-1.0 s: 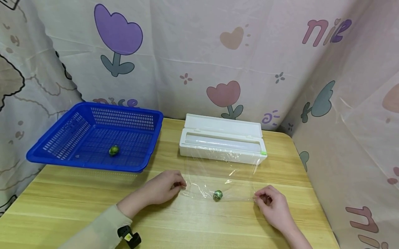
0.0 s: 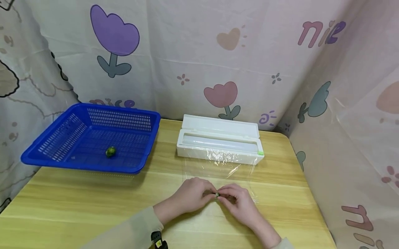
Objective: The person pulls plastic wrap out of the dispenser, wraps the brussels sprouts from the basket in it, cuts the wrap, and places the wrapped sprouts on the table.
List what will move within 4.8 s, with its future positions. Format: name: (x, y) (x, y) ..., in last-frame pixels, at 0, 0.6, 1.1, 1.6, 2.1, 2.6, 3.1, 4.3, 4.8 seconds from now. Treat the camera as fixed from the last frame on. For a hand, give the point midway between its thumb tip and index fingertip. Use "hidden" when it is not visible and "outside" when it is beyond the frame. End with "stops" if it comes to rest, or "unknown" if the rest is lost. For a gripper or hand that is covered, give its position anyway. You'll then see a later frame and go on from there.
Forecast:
green brussels sprout: (217, 196) (215, 191) (216, 187) (214, 184) (215, 184) (215, 179) (216, 175) (215, 171) (216, 170)
left hand: (213, 197) (213, 194) (211, 188) (212, 189) (211, 186) (213, 183) (213, 178) (212, 175) (212, 173)
right hand: (213, 199) (211, 194) (211, 192) (212, 187) (212, 188) (212, 182) (211, 178) (211, 172) (212, 172)

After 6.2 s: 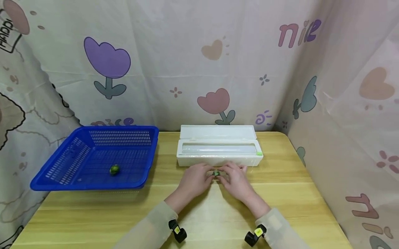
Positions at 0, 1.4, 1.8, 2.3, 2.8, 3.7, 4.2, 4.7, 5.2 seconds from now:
clear plastic wrap sheet: (218, 171) (221, 173) (231, 175) (240, 179) stops
left hand: (211, 175) (214, 177) (216, 177) (221, 171) (228, 168) (215, 168) (232, 159) (246, 159) (256, 154)
right hand: (214, 175) (224, 177) (241, 171) (258, 154) (254, 152) stops

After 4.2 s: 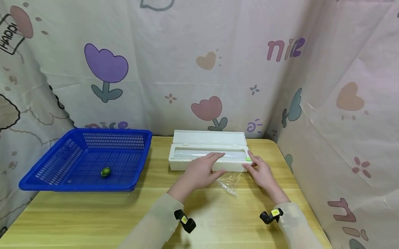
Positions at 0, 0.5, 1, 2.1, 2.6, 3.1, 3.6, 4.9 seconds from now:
left hand: (222, 163) (236, 164) (245, 159) (248, 159) (244, 160) (242, 160) (232, 159) (191, 159)

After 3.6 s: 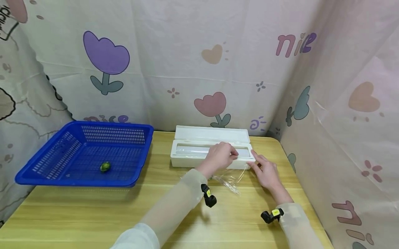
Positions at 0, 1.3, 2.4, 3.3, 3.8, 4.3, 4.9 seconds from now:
left hand: (235, 158) (193, 157) (191, 158) (176, 157) (173, 157) (170, 157) (174, 157)

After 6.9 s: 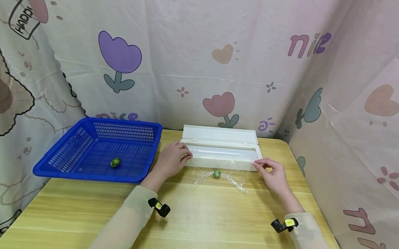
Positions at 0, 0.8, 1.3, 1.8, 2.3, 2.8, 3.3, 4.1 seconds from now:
clear plastic wrap sheet: (219, 174) (220, 177) (219, 179) (217, 180) (217, 177) (217, 176) (217, 178) (214, 181)
left hand: (187, 158) (185, 172) (183, 182) (183, 188) (206, 176) (212, 173) (213, 176) (210, 183)
right hand: (252, 165) (255, 179) (251, 191) (247, 195) (227, 178) (215, 174) (213, 175) (212, 181)

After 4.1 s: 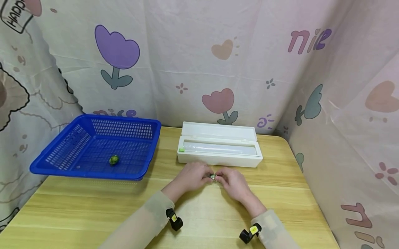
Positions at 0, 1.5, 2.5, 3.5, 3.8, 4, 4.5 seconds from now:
green brussels sprout: (213, 177) (210, 178) (211, 185) (207, 188) stops
clear plastic wrap sheet: (213, 178) (210, 179) (206, 194) (211, 180) stops
left hand: (210, 181) (207, 183) (208, 186) stops
right hand: (211, 178) (207, 180) (211, 189) (206, 190) (207, 187) (208, 185) (205, 188)

